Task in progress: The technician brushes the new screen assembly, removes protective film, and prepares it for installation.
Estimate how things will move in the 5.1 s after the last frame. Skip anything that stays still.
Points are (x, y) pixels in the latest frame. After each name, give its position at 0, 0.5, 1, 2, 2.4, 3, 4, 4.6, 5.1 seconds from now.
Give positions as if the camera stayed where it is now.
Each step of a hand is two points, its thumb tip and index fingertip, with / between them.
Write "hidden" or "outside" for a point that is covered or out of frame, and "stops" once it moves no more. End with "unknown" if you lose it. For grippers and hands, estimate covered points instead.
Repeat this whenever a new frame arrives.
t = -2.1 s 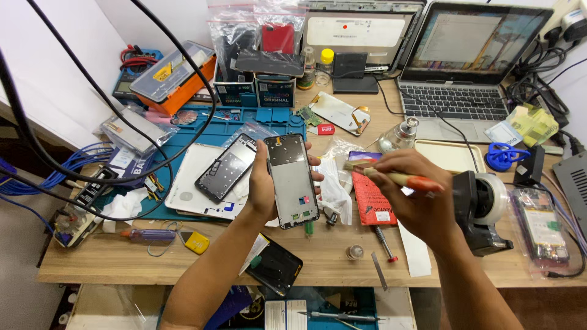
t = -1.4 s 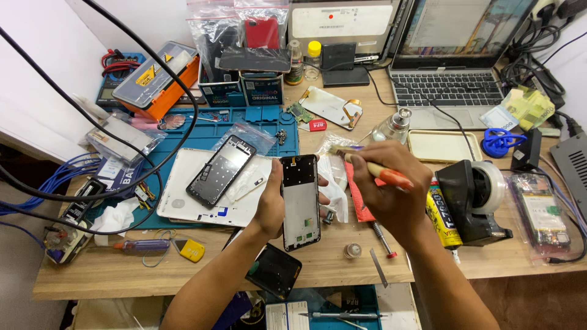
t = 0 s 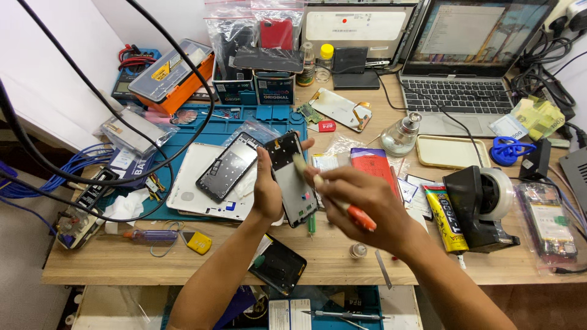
black and silver phone frame: (292, 179) (286, 173) (284, 175) (273, 170) (266, 169) (264, 169) (270, 175) (277, 177) (278, 177)
paintbrush with red-tipped handle: (332, 194) (334, 189) (337, 197) (320, 222) (316, 208) (342, 220) (341, 202) (339, 216) (341, 221)
left hand: (257, 147)/(302, 131) (251, 152)/(297, 134) (248, 152)/(296, 133) (228, 148)/(279, 122) (217, 152)/(270, 121) (217, 153)/(276, 137) (227, 165)/(256, 130) (233, 165)/(262, 131) (230, 157)/(297, 143)
right hand: (321, 198)/(317, 195) (322, 189)/(316, 185) (324, 193)/(320, 189) (306, 221)/(303, 224) (304, 218)/(300, 219) (329, 217)/(328, 218) (330, 200)/(336, 200) (319, 216)/(328, 211) (331, 224)/(325, 213)

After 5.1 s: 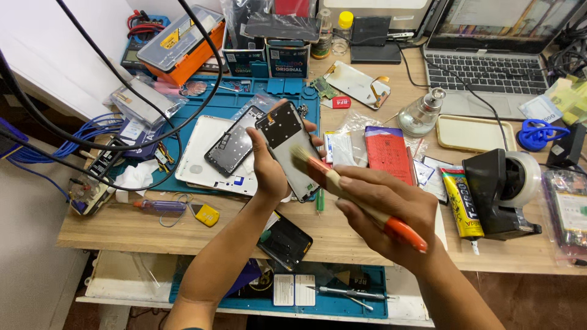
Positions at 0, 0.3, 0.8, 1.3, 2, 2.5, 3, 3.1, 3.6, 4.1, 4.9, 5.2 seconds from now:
black and silver phone frame: (288, 150) (289, 151) (290, 153) (291, 152) (297, 155) (298, 160) (294, 152) (287, 150) (275, 145) (272, 144) (307, 217) (330, 253)
paintbrush with red-tipped handle: (353, 196) (335, 210) (366, 163) (343, 173) (364, 154) (361, 185) (324, 182) (310, 196) (354, 220) (399, 154) (359, 147) (359, 147)
left hand: (239, 127)/(309, 115) (242, 130)/(290, 104) (245, 131)/(285, 102) (246, 132)/(285, 102) (259, 140)/(311, 123) (266, 140)/(308, 119) (248, 135)/(306, 119) (241, 132)/(300, 113) (224, 125)/(282, 100) (215, 122)/(279, 97) (247, 183)/(314, 161) (277, 211)/(340, 193)
right hand: (342, 199)/(336, 188) (319, 209)/(316, 211) (355, 165)/(352, 154) (328, 172)/(326, 170) (346, 148)/(346, 145) (350, 178)/(350, 178) (310, 185)/(306, 176) (302, 200)/(297, 194) (335, 214)/(340, 218) (393, 156)/(388, 149) (368, 251)/(361, 234) (366, 265)/(373, 247)

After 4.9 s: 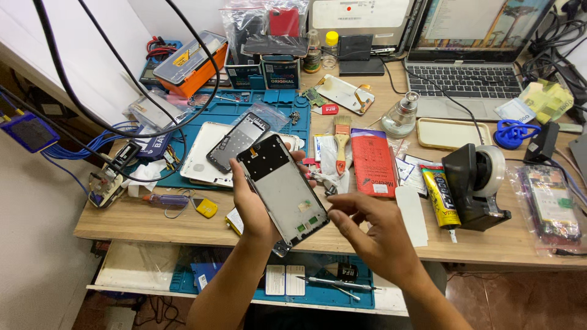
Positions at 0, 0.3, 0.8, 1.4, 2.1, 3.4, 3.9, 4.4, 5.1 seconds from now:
black and silver phone frame: (283, 190) (302, 221) (319, 255) (313, 256) (315, 255) (305, 211) (295, 205) (289, 216) (292, 229)
left hand: (231, 160)/(288, 144) (257, 184)/(311, 170) (282, 206)/(332, 208) (276, 208)/(327, 217) (282, 207)/(328, 210) (269, 173)/(319, 167) (253, 171)/(302, 163) (250, 175)/(298, 165) (257, 189)/(294, 178)
right hand: (331, 215)/(327, 202) (335, 234)/(342, 219) (338, 223)/(356, 195) (347, 281)/(335, 239) (333, 265)/(329, 219) (298, 269)/(283, 222) (310, 308)/(298, 251) (326, 302)/(314, 248) (302, 305)/(302, 242)

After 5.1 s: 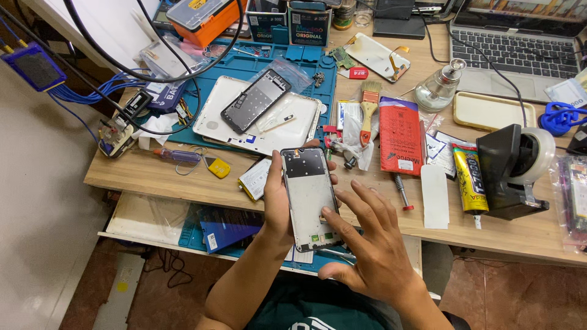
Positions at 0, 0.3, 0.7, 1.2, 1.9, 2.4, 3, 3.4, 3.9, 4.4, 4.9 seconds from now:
black and silver phone frame: (311, 198) (310, 199) (310, 201) (304, 202) (306, 187) (347, 164) (327, 170) (334, 176) (320, 144) (321, 117) (310, 169)
red screen packaging sleeve: (401, 136) (401, 136) (401, 136) (401, 136) (401, 127) (428, 88) (330, 129) (321, 132) (315, 111) (328, 97) (327, 105)
new phone screen with orange flex cable: hidden hidden hidden hidden hidden hidden hidden (381, 143) (377, 160) (432, 176) (412, 192)
left hand: (276, 152)/(317, 143) (272, 154)/(314, 142) (268, 160)/(308, 143) (260, 161)/(301, 142) (265, 145)/(310, 138) (348, 122)/(365, 124) (301, 114)/(345, 123) (311, 124)/(356, 129) (302, 94)/(337, 100) (326, 66)/(329, 85) (309, 148)/(347, 138)
right hand: (319, 278)/(323, 213) (320, 273)/(326, 223) (314, 263)/(326, 222) (408, 216)/(405, 237) (397, 167)/(399, 159) (455, 94)/(456, 94) (360, 162)/(385, 128) (362, 165)/(370, 151) (394, 180)/(398, 175) (463, 241)/(458, 233) (452, 270)/(440, 245)

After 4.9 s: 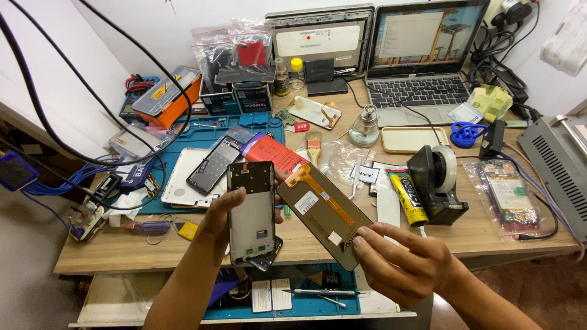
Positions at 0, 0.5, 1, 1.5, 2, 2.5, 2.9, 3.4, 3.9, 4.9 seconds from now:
black and silver phone frame: (251, 212) (263, 221) (293, 245) (284, 227) (269, 224) (266, 225) (285, 234) (270, 219) (265, 230) hidden
new phone screen with orange flex cable: (327, 214) (335, 206) (366, 210) (403, 214) (360, 232) (342, 232) (323, 226) (295, 228) (290, 234) (291, 247)
left hand: (243, 195)/(280, 182) (253, 195)/(295, 185) (277, 215)/(312, 196) (243, 212)/(292, 190) (219, 221)/(269, 187) (230, 229)/(268, 193) (269, 237)/(279, 194) (274, 240)/(279, 195) (273, 252)/(283, 201) (274, 275)/(283, 213)
right hand: (367, 269)/(356, 252) (372, 221)/(368, 222) (353, 235)/(381, 174) (392, 245)/(427, 178) (349, 266)/(365, 190) (333, 270)/(347, 189) (317, 252)/(321, 180) (291, 259)/(287, 194) (292, 274)/(285, 212) (292, 283)/(281, 229)

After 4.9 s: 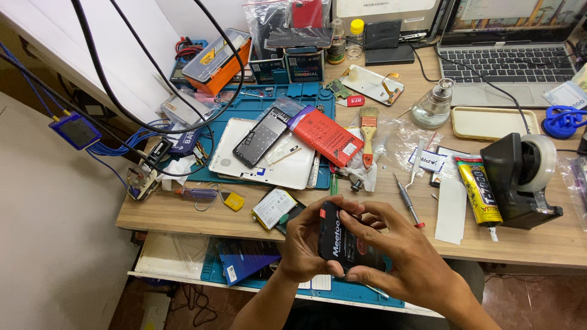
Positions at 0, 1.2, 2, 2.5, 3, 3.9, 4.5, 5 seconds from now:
black and silver phone frame: hidden hidden hidden hidden hidden hidden (344, 267) (354, 273)
new phone screen with orange flex cable: (350, 240) (353, 250) (343, 224) (342, 217) (341, 217) (345, 263) (352, 270) (360, 272)
left hand: (335, 272)/(343, 201) (336, 280)/(345, 208) (302, 197)/(329, 187) (301, 196)/(332, 186) (313, 198)/(344, 191) (330, 301)/(355, 215) (344, 308)/(362, 237) (349, 316)/(372, 244)
right hand: (347, 277)/(339, 218) (353, 292)/(344, 228) (373, 261)/(370, 240) (373, 252)/(365, 234) (359, 253)/(367, 234) (328, 327)/(345, 277) (373, 282)/(379, 267) (376, 254)/(373, 253)

